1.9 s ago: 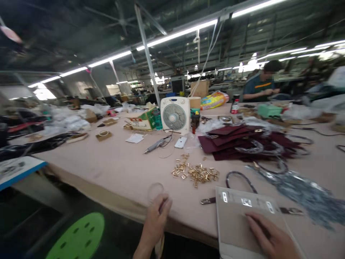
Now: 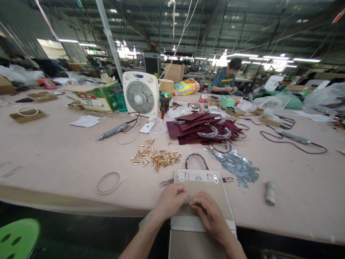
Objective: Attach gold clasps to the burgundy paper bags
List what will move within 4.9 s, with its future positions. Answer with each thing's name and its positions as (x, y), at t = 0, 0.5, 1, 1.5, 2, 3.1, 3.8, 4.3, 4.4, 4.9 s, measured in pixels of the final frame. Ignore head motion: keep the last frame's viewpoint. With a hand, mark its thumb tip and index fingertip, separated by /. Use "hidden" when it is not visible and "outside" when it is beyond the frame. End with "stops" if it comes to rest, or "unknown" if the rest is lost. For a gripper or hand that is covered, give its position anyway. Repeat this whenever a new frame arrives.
strip of tape backing paper: (144, 220) (187, 200) (184, 199) (186, 199) (184, 197) hidden (178, 201) stops
left hand: (186, 196)/(188, 200) (188, 195)/(188, 202) (189, 195)/(188, 202) (189, 194)/(189, 202) (186, 202)/(191, 188) (181, 203)/(185, 200) (178, 196)/(179, 201) (181, 197)/(181, 204) stops
right hand: (195, 206)/(194, 211) (228, 181)/(226, 182) (217, 174)/(219, 179) (215, 179)/(214, 173) (212, 170)/(212, 171) (186, 202)/(181, 202) (191, 210)/(188, 213) (202, 174)/(200, 177) (200, 175)/(198, 178) (198, 176)/(197, 173)

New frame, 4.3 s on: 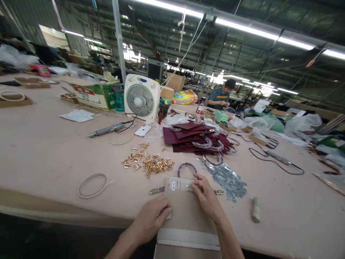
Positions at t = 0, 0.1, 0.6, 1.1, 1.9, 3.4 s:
strip of tape backing paper: (169, 214) (168, 215) (169, 214) (164, 214) (162, 217) (161, 215)
left hand: (171, 208)/(170, 215) (171, 208)/(170, 216) (171, 207)/(170, 215) (168, 206)/(169, 213) (161, 215)/(168, 193) (164, 211)/(165, 216)
right hand: (194, 184)/(191, 188) (192, 185)/(190, 188) (190, 186)/(189, 182) (191, 179)/(189, 179) (165, 212)/(160, 211) (178, 182)/(177, 185)

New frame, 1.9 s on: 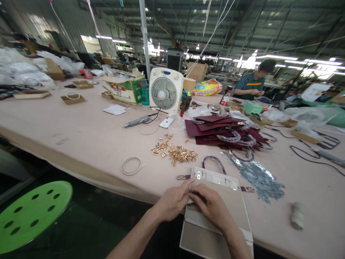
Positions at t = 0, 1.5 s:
left hand: (189, 197)/(194, 180) (191, 194)/(192, 199)
right hand: (193, 195)/(188, 194) (204, 171)/(202, 174)

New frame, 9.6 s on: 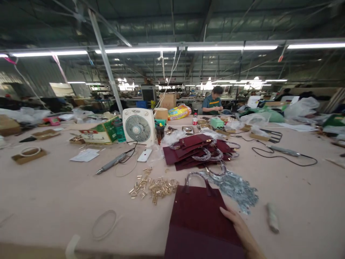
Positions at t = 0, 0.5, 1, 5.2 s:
burgundy paper bag with beige inside: (201, 222) (208, 231) (180, 209) (180, 209)
right hand: (219, 206)/(212, 200) (224, 222)/(226, 208) (219, 222)/(221, 210) unknown

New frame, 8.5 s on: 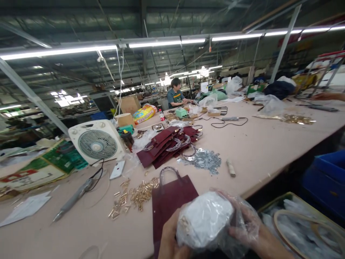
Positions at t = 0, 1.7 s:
clear plastic bag of white-wrapped parts: (210, 222) (178, 214)
left hand: (196, 239)/(186, 210) (168, 199)/(172, 202)

